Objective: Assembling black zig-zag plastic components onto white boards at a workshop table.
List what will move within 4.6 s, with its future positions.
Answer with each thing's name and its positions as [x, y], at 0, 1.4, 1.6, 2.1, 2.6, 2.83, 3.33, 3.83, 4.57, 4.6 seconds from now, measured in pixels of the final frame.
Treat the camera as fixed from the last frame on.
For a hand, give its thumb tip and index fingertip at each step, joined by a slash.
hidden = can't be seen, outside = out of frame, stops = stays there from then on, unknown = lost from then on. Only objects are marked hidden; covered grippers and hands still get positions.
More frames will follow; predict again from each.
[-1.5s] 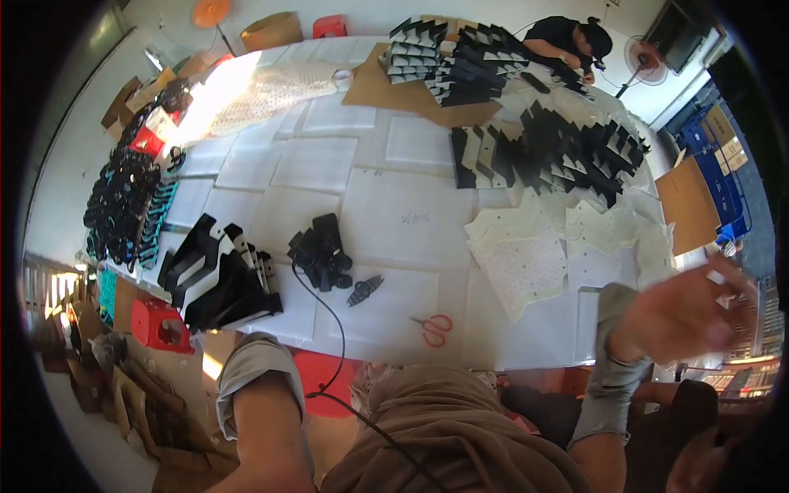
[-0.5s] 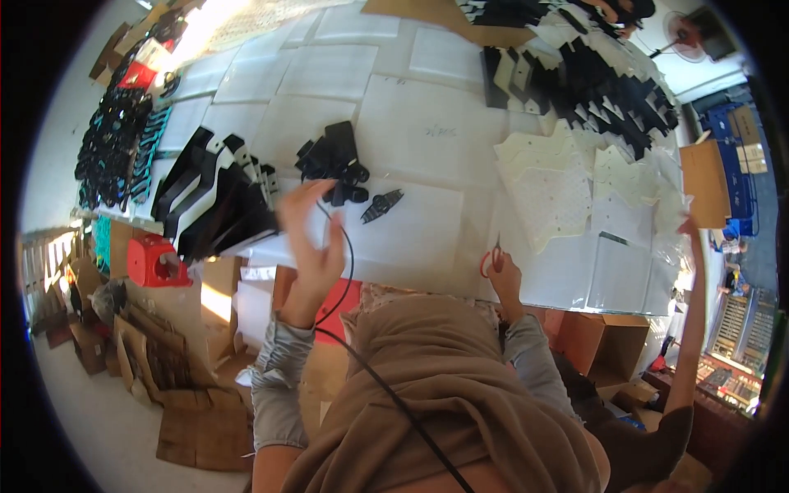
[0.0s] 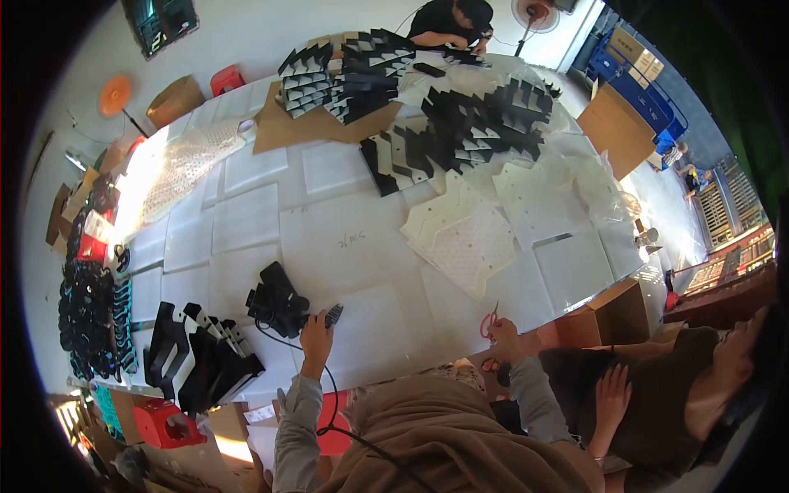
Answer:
red-handled scissors: [492, 323] [514, 290] stops
black wristwatch: [333, 317] [400, 315] [401, 311] [502, 275] [522, 271] stops
left hand: [332, 328]/[324, 312] [403, 324]/[397, 305] [405, 320]/[398, 300] [395, 326]/[385, 298] unknown
right hand: [488, 327]/[493, 327] [405, 332]/[401, 323] [405, 332]/[402, 321] [493, 283]/[500, 284] [498, 290]/[505, 284] [488, 279]/[493, 273] [407, 289]/[405, 295] [405, 262]/[400, 266] [391, 233]/[388, 238] [392, 214]/[387, 220]

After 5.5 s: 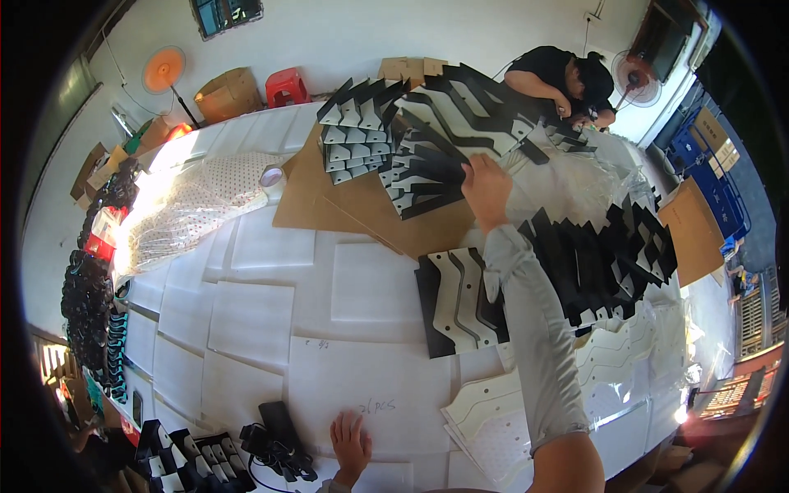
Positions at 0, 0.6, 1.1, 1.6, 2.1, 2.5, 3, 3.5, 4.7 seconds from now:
black and white zig-zag panel: [466, 118] [452, 280] [434, 378] [422, 391] [415, 402] [423, 407] [421, 406] [399, 406] [354, 305]
left hand: [370, 436]/[362, 419] [293, 363]/[285, 321] [230, 356]/[255, 310] [262, 370]/[272, 334] [290, 335]/[276, 331] [301, 358]/[287, 354] [295, 356]/[291, 345] [303, 351]/[291, 348] [327, 361]/[312, 344]
right hand: [468, 168]/[473, 167] [519, 375]/[518, 371] [520, 408]/[518, 408] [517, 423]/[514, 423] [518, 438]/[513, 440] [522, 438]/[520, 440] [516, 438]/[516, 440] [500, 440]/[497, 442] [440, 223]/[453, 211]

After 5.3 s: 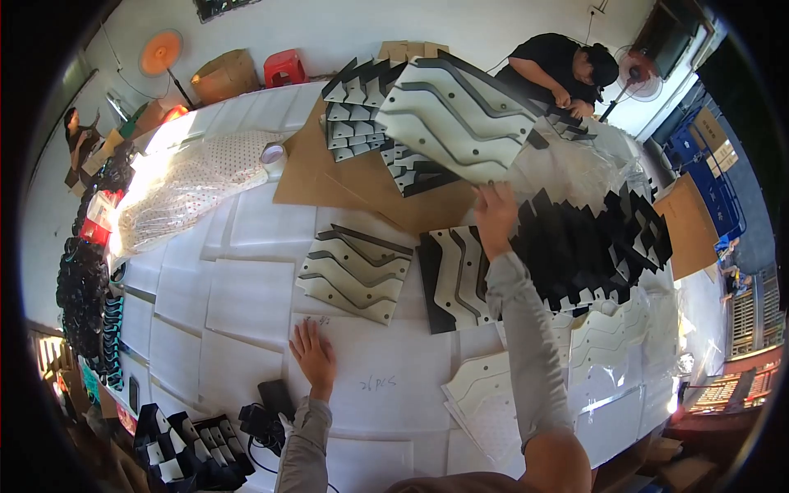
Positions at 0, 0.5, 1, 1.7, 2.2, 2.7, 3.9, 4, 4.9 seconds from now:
black and white zig-zag panel: [457, 118] [432, 170] [396, 193] [373, 245] [376, 283] [380, 288] [371, 303] [371, 302] [379, 396]
left hand: [326, 341]/[314, 323] [329, 338]/[317, 321] [329, 338]/[318, 321] [258, 177]/[259, 161] [295, 199]/[290, 191] [297, 196]/[292, 188] [292, 208]/[287, 204] [294, 210]/[285, 203] [267, 278]/[259, 277]
right hand: [482, 189]/[482, 185] [486, 263]/[481, 252] [468, 276]/[461, 268] [477, 307]/[470, 302] [480, 331]/[472, 328] [484, 336]/[476, 333] [480, 346]/[469, 346] [487, 344]/[475, 341] [529, 329]/[520, 292]

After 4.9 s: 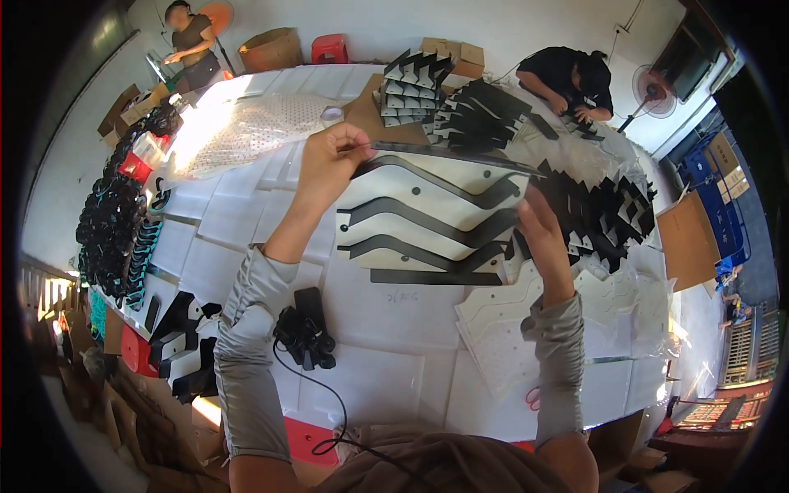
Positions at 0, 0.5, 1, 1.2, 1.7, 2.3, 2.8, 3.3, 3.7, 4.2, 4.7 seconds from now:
black and white zig-zag panel: [434, 216] [452, 239] [451, 233] [461, 227] [457, 226] [366, 347] [374, 373] [397, 351] [413, 312] [398, 309] [398, 307]
left hand: [371, 150]/[368, 146] [378, 165]/[373, 163] [386, 158]/[387, 155] [390, 151]/[388, 144] [359, 180]/[348, 141] [383, 286]/[381, 280] [395, 308]/[392, 302] [383, 257]/[388, 249] [335, 312]/[348, 293] [323, 331]/[371, 327] [331, 260]/[326, 236]
right hand: [523, 207]/[517, 192] [532, 210]/[530, 199] [539, 210]/[537, 198] [553, 210]/[550, 197] [544, 238]/[545, 224] [452, 370]/[445, 352] [424, 330]/[421, 313] [438, 323]/[432, 323] [463, 296]/[466, 274] [455, 280]/[451, 265] [467, 286]/[465, 263]

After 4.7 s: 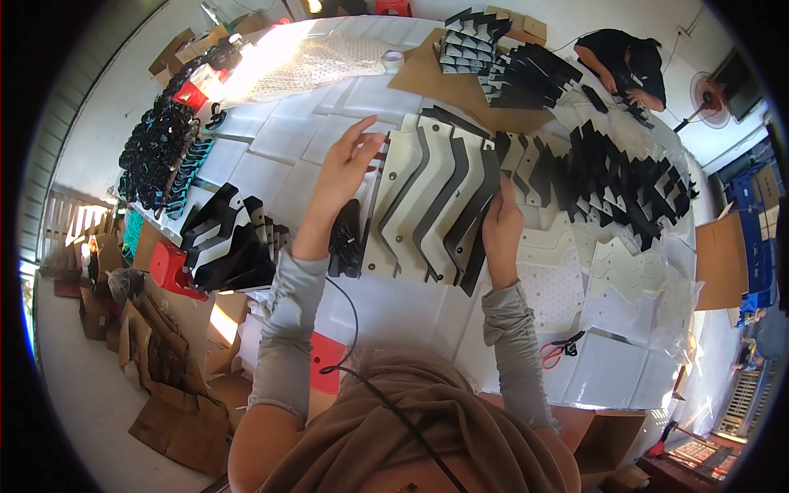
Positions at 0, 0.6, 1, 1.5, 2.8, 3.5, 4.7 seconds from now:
black and white zig-zag panel: [432, 203] [439, 198] [439, 207] [445, 196] [450, 189] [422, 212] [466, 190]
left hand: [378, 137]/[376, 124] [418, 126]/[404, 121] [420, 157]/[408, 145] [420, 119]/[402, 118] [387, 181]/[389, 169] [392, 210]/[378, 186] [398, 208]/[378, 184]
right hand: [500, 194]/[500, 172] [510, 190]/[511, 166] [509, 192]/[507, 171] [511, 172]/[509, 150] [499, 189]/[512, 158] [430, 197]/[423, 184] [435, 179]/[428, 188]

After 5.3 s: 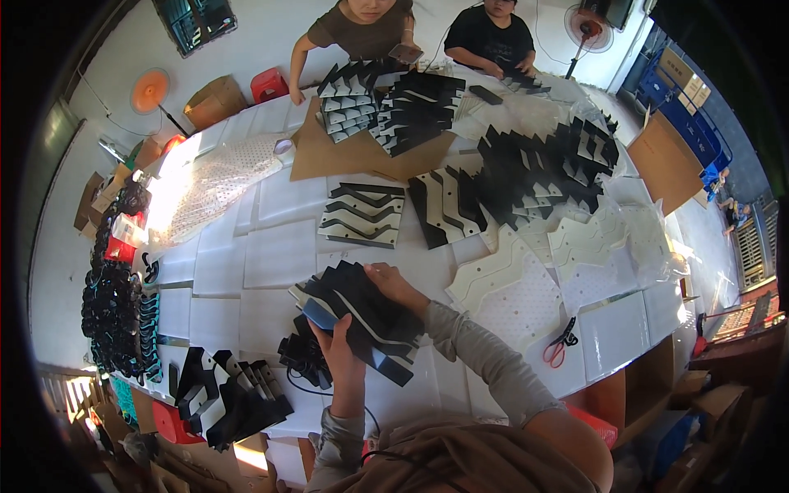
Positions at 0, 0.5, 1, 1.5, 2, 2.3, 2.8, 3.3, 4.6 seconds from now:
black and white zig-zag panel: [359, 318] [294, 244] [307, 161] [299, 60] stops
black and white zig-zag panel: hidden hidden [411, 98] [420, 92] [407, 149] [413, 150] [411, 152] [399, 161] [271, 255]
left hand: [344, 320]/[311, 302] [329, 288]/[304, 274] [273, 216]/[273, 205] [286, 217]/[265, 220] [388, 191]/[368, 184] [391, 201]/[365, 190] [381, 201]/[357, 187] [366, 210]/[347, 198] [254, 285]/[258, 287]
right hand: [362, 267]/[365, 271] [381, 235]/[377, 241] [453, 148]/[457, 145] [441, 120]/[440, 116] [452, 218]/[447, 213] [457, 228]/[454, 221] [452, 224]/[449, 216] [437, 232]/[434, 221] [444, 137]/[444, 135]

